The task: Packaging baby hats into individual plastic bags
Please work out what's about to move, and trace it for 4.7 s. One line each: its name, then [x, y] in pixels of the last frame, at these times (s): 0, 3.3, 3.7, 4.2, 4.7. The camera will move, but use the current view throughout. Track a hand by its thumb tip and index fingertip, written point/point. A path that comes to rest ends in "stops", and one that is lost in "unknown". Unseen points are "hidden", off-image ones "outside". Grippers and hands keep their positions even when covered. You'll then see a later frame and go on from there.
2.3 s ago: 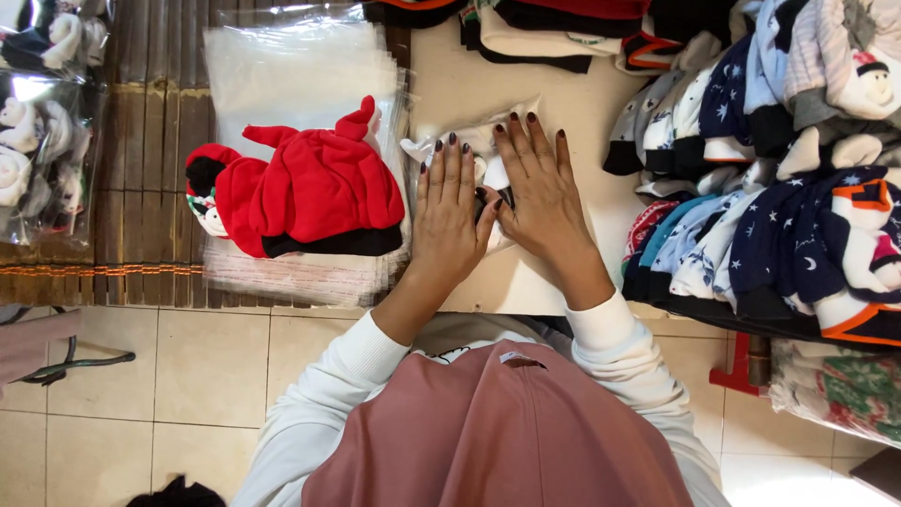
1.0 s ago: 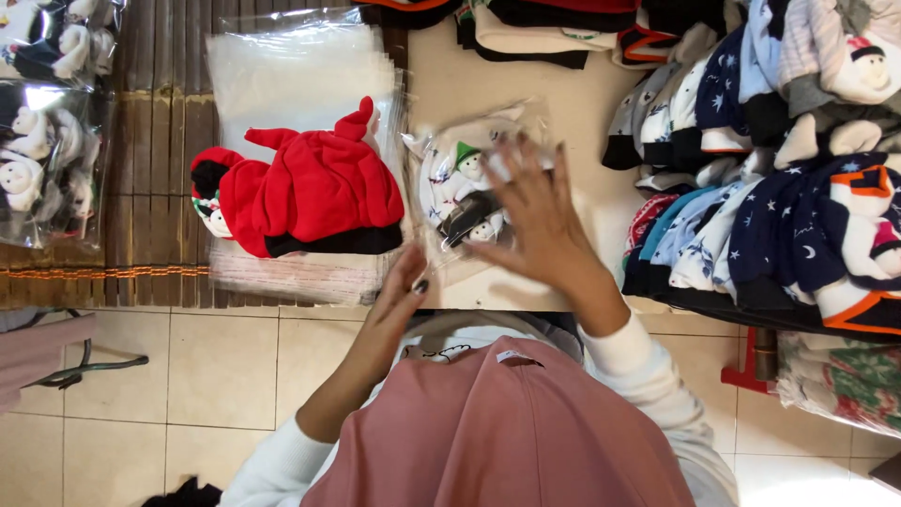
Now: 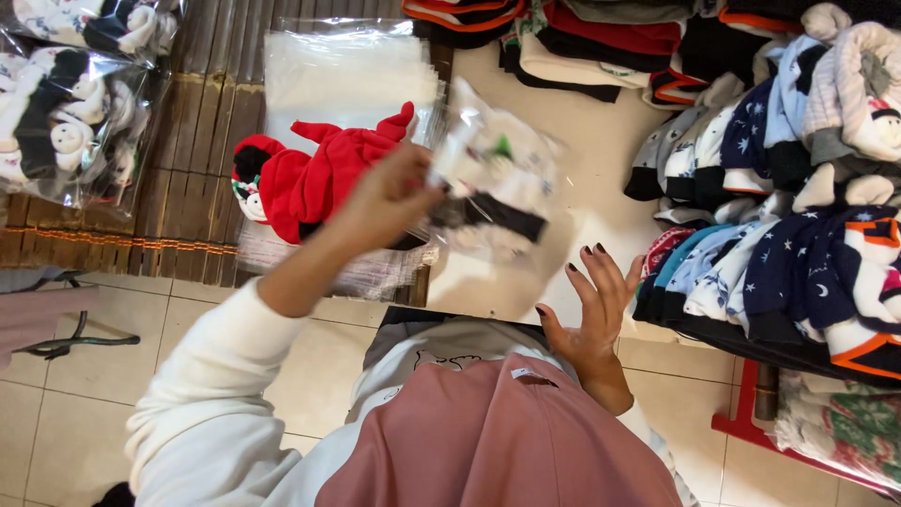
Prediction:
bagged white baby hat set: [493, 183] [139, 8] stops
navy and white baby hat with ears: hidden hidden [672, 177] [570, 213] [559, 209]
navy baby mitten with snowman face: hidden hidden hidden [612, 247] [590, 241]
navy baby mitten with snowman face: hidden hidden hidden [543, 245] [525, 237]
left hand: [442, 200]/[440, 170] [505, 261]/[522, 238] [476, 247]/[489, 218] [540, 281]/[550, 242] [519, 260]/[528, 228]

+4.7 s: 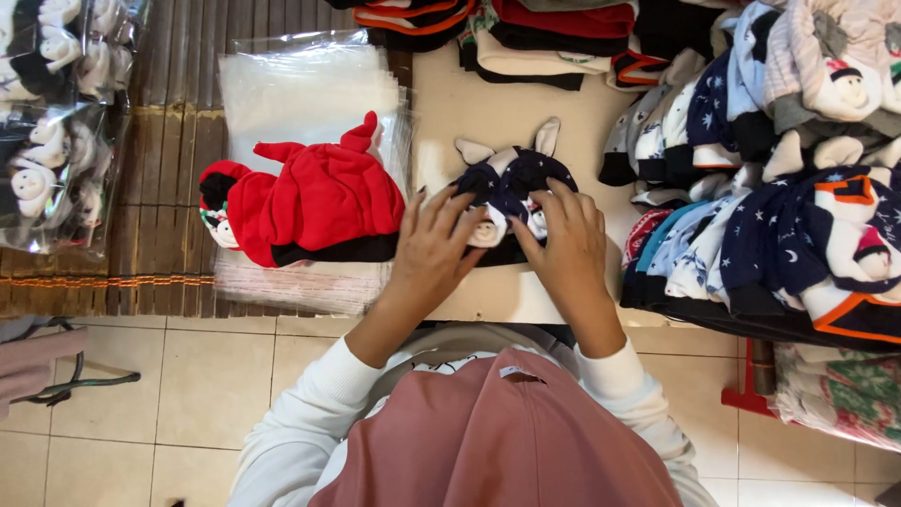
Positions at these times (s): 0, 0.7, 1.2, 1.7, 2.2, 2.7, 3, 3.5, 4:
navy and white baby hat with ears: [514, 190] [520, 190] [533, 190] [538, 195] [540, 187] [530, 187] stops
navy baby mitten with snowman face: [536, 215] [589, 205] [554, 232] [568, 244] [575, 248] [575, 248] [575, 248] [575, 248] [563, 249]
navy baby mitten with snowman face: [484, 223] [490, 185] [496, 190] [502, 200] [495, 218] [622, 217] [510, 251] [499, 248] [502, 251]
left hand: [483, 247]/[484, 213] [496, 211]/[494, 190] [508, 227]/[507, 203] [512, 238]/[515, 212] [491, 252]/[471, 187] [509, 216]/[498, 210] [505, 209]/[496, 207] [497, 218]/[489, 223] [483, 245]/[493, 218]
right hand: [519, 220]/[534, 198] [573, 247]/[571, 236] [542, 239]/[540, 237] [561, 250]/[557, 235] [502, 247]/[505, 211] [594, 238]/[622, 238] [516, 247]/[513, 243] [504, 261]/[497, 239] [545, 267]/[549, 252]

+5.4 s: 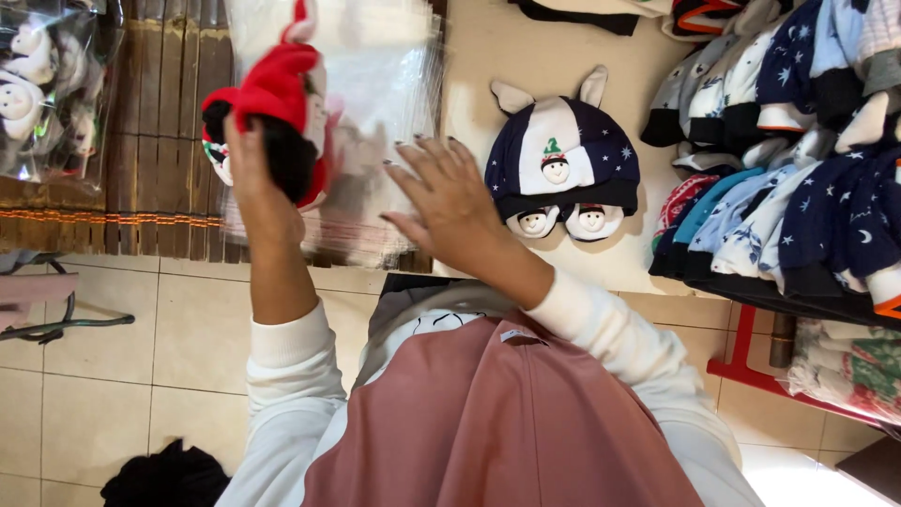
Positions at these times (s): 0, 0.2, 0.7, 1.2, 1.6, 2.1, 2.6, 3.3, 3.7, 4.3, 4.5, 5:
navy and white baby hat with ears: [560, 155] [560, 155] [560, 155] [560, 155] [560, 155] [554, 156] [561, 151] [672, 109] [566, 243] [566, 240] [580, 227] [556, 220]
navy baby mitten with snowman face: [593, 218] [593, 218] [593, 218] [593, 218] [593, 218] [574, 225] hidden hidden hidden hidden hidden hidden
navy baby mitten with snowman face: [534, 221] [534, 221] [534, 221] [534, 221] [534, 221] [522, 220] [559, 215] hidden hidden hidden hidden hidden
bunch of red baby hats: [275, 120] [256, 118] [215, 102] [298, 124] [319, 133] stops
clear plastic bag: [359, 134] [357, 127] [339, 123] [513, 116] [513, 120] [509, 116] [506, 108] [524, 121] [530, 106] [542, 113] stops
left hand: [265, 126]/[248, 100] [218, 123]/[193, 93] [179, 117]/[138, 92] [298, 134]/[279, 82] [486, 222]/[502, 163] [469, 173]/[491, 157] [496, 183]/[510, 142] [488, 202]/[512, 181] [516, 185]/[529, 161] [505, 191]/[528, 123] [509, 180]/[533, 138] [536, 181]/[557, 154]
right hand: [387, 212]/[388, 170] [368, 213]/[362, 167] [379, 158]/[358, 156] [550, 177]/[532, 164] [612, 180]/[642, 134] [580, 178]/[632, 168] [587, 175]/[582, 149] [655, 184]/[693, 134] [617, 288]/[621, 252] [604, 283]/[603, 240] [613, 277]/[613, 230] [583, 265]/[591, 218]

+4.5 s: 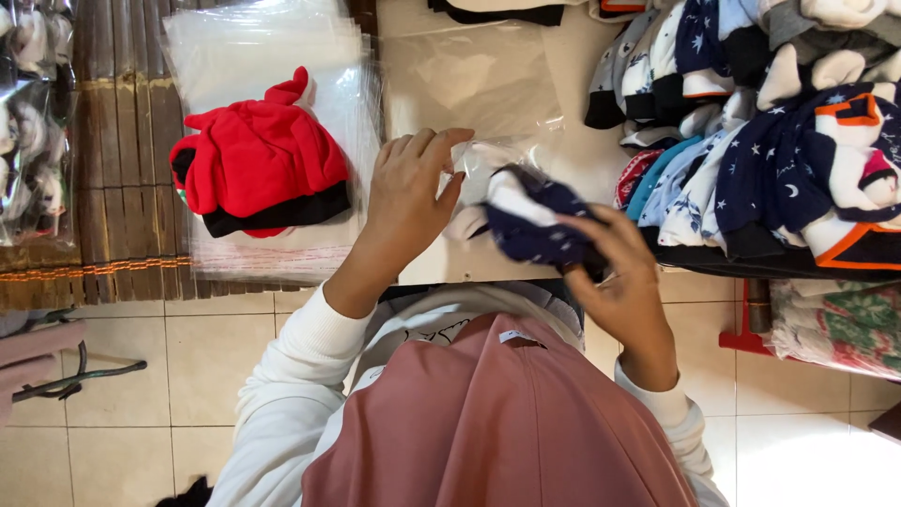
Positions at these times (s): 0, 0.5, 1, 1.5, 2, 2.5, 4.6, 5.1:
navy and white baby hat with ears: [535, 218] [511, 215] [553, 178] [548, 179] [496, 149] [509, 148] [498, 2] [479, 122]
clear plastic bag: [473, 110] [467, 111] [480, 121] [488, 123] [480, 128] [485, 149] [499, 14] [481, 150]
left hand: [458, 182]/[471, 139] [479, 181]/[493, 151] [486, 171]/[494, 123] [499, 182]/[507, 133] [534, 219]/[546, 173] [491, 213]/[506, 179] unknown
right hand: [571, 263]/[560, 217] [541, 256]/[538, 208] [590, 199]/[570, 192] [551, 246]/[560, 196] [514, 218]/[526, 189] [504, 241]/[514, 207] [653, 46]/[629, 24] [546, 262]/[552, 183]

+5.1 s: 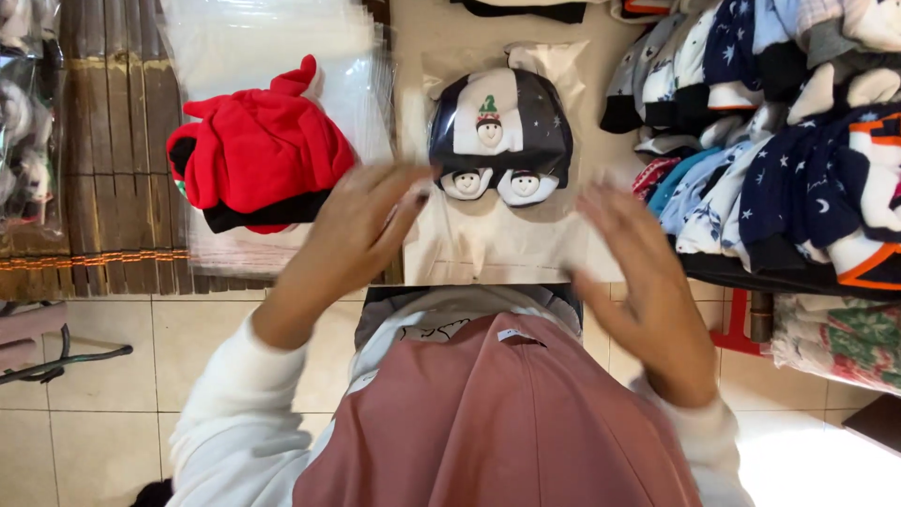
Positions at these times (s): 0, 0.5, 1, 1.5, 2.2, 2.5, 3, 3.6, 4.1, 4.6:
navy and white baby hat with ears: [500, 124] [494, 121] [499, 124] [499, 112] [496, 120] [498, 119] [498, 126] [491, 129] [509, 98] [505, 127]
navy baby mitten with snowman face: [525, 186] [522, 186] [516, 190] [511, 184] [521, 185] [524, 183] [521, 190] [511, 190] [539, 144] [527, 189]
navy baby mitten with snowman face: [465, 183] [470, 184] [472, 187] [471, 182] [460, 180] [462, 180] [460, 184] [451, 178] [467, 133] [466, 182]
clear plastic bag: [500, 152] [498, 149] [499, 152] [499, 147] [498, 150] [499, 151] [499, 156] [492, 157] [506, 112] [507, 138]
left hand: [424, 208]/[439, 175] [499, 218]/[484, 127] [497, 166]/[484, 109] [490, 118]/[481, 67] [408, 175]/[408, 158] [418, 199]/[418, 195] [422, 213]/[420, 204] [400, 194]/[407, 168] [406, 155]/[406, 117] [426, 184]/[411, 170]
right hand: [563, 269]/[574, 189] [500, 188]/[536, 115] [504, 170]/[537, 100] [502, 121]/[522, 69] [564, 182]/[593, 132] [570, 199]/[585, 183] [572, 210]/[571, 204] [569, 223]/[566, 205] [606, 156]/[610, 160] [566, 197]/[606, 148]

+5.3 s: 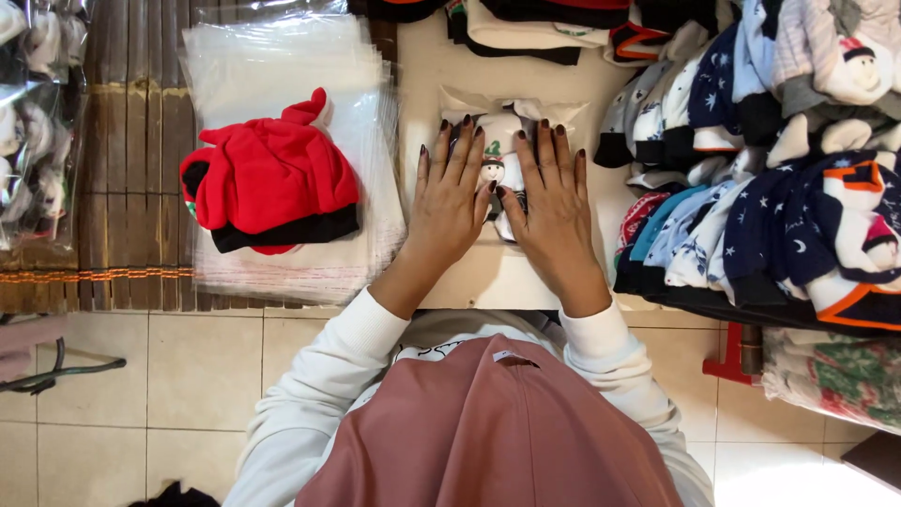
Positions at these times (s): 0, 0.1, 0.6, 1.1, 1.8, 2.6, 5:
navy and white baby hat with ears: [500, 158] [498, 156] [500, 153] [500, 155] [503, 155] [516, 141] outside
clear plastic bag: [504, 166] [502, 164] [505, 163] [505, 163] [504, 159] [516, 143] outside
left hand: [491, 181]/[482, 133] [490, 180]/[479, 131] [492, 180]/[481, 132] [492, 181]/[482, 132] [452, 174]/[436, 175] [426, 174]/[440, 191] outside
right hand: [503, 187]/[517, 134] [501, 187]/[515, 133] [501, 185]/[515, 131] [502, 185]/[516, 133] [481, 233]/[487, 190] [507, 198]/[512, 173] [500, 265]/[507, 248]

